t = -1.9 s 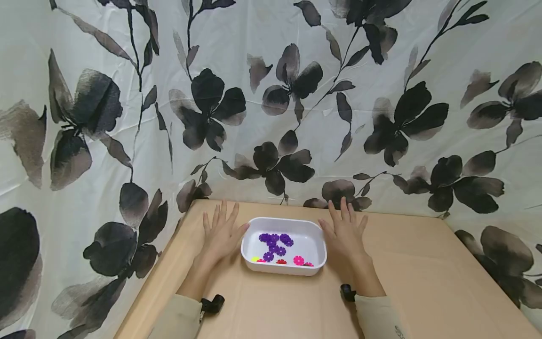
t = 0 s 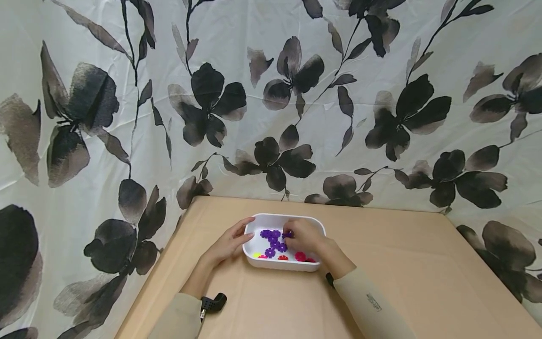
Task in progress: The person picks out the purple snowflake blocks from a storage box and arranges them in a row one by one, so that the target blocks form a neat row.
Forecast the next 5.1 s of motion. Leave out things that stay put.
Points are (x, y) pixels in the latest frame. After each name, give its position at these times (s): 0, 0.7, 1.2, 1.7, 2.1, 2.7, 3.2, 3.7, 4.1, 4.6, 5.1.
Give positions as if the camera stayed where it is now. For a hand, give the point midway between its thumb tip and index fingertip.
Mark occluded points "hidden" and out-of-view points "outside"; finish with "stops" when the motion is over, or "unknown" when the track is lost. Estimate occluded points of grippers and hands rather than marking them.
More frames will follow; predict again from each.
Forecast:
purple snowflake block: (288, 234) (329, 216) (330, 231) (331, 245) stops
purple snowflake block: hidden (288, 238) (288, 238) (288, 238) (288, 238) (288, 238) (288, 239) (289, 236) (291, 236) (302, 223) (336, 221)
right hand: (283, 240) (328, 219) (326, 241) (327, 237) (317, 216) (282, 237) (283, 243) (285, 245) (284, 247) (301, 225) (335, 221)

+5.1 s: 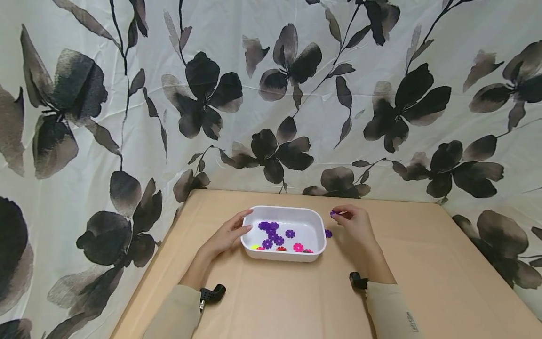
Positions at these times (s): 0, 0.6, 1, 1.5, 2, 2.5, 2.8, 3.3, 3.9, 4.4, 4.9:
purple snowflake block: (334, 214) (337, 231) stops
purple snowflake block: (290, 234) (290, 234) (290, 234) (290, 234) (290, 234) (290, 234) (290, 234) (290, 237) (289, 233) (301, 219) (331, 209)
right hand: (333, 213) (335, 233) (336, 230) (328, 210) (287, 220) (283, 237) (286, 238) (286, 241) (285, 234) (300, 218) (333, 207)

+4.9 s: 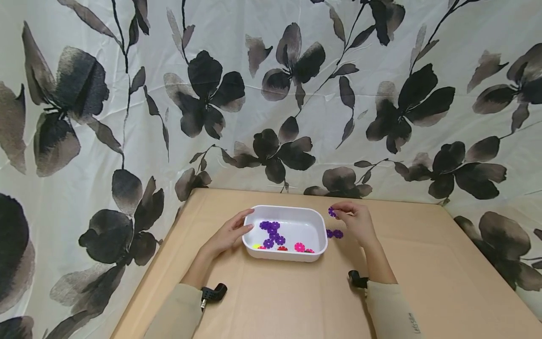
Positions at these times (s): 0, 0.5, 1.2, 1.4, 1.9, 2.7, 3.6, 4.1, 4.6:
purple snowflake block: (332, 212) (348, 233) stops
purple snowflake block: (268, 243) (268, 243) (268, 243) (268, 243) (268, 243) (267, 244) (269, 240) (269, 236) (279, 221)
right hand: (334, 210) (348, 230) (327, 217) (315, 215) (276, 230) (262, 244) (263, 246) (262, 243) (278, 221)

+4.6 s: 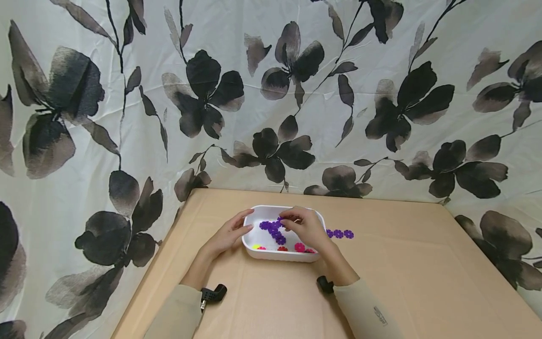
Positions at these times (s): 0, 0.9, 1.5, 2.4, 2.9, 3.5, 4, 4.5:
purple snowflake block: (280, 220) (338, 212) (356, 224) (358, 233) stops
right hand: (279, 220) (341, 211) (357, 222) (359, 233) (344, 205) (292, 222) (278, 237) (276, 245)

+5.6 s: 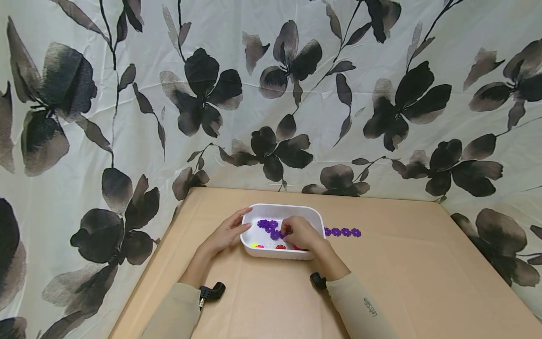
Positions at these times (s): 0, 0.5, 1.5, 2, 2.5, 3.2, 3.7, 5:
purple snowflake block: (282, 234) (282, 227) (330, 208) (354, 210) (365, 225) (366, 232) stops
right hand: (282, 238) (280, 228) (331, 206) (355, 208) (365, 223) (367, 231) (366, 227) (283, 217)

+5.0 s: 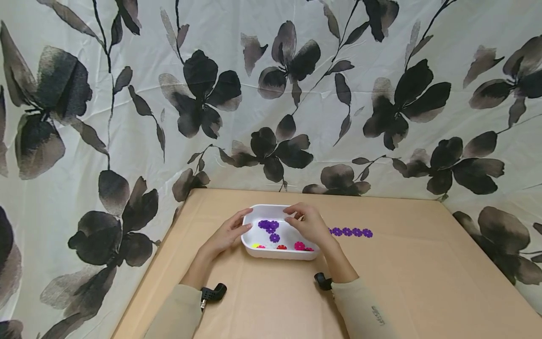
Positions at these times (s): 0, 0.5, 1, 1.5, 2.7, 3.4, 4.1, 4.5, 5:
purple snowflake block: (274, 238) (274, 238) (274, 238) (273, 237) (276, 227) (318, 201) (360, 205) (373, 221) (376, 231)
right hand: (283, 218) (274, 231) (273, 236) (270, 240) (273, 230) (317, 202) (363, 204) (374, 220) (377, 230)

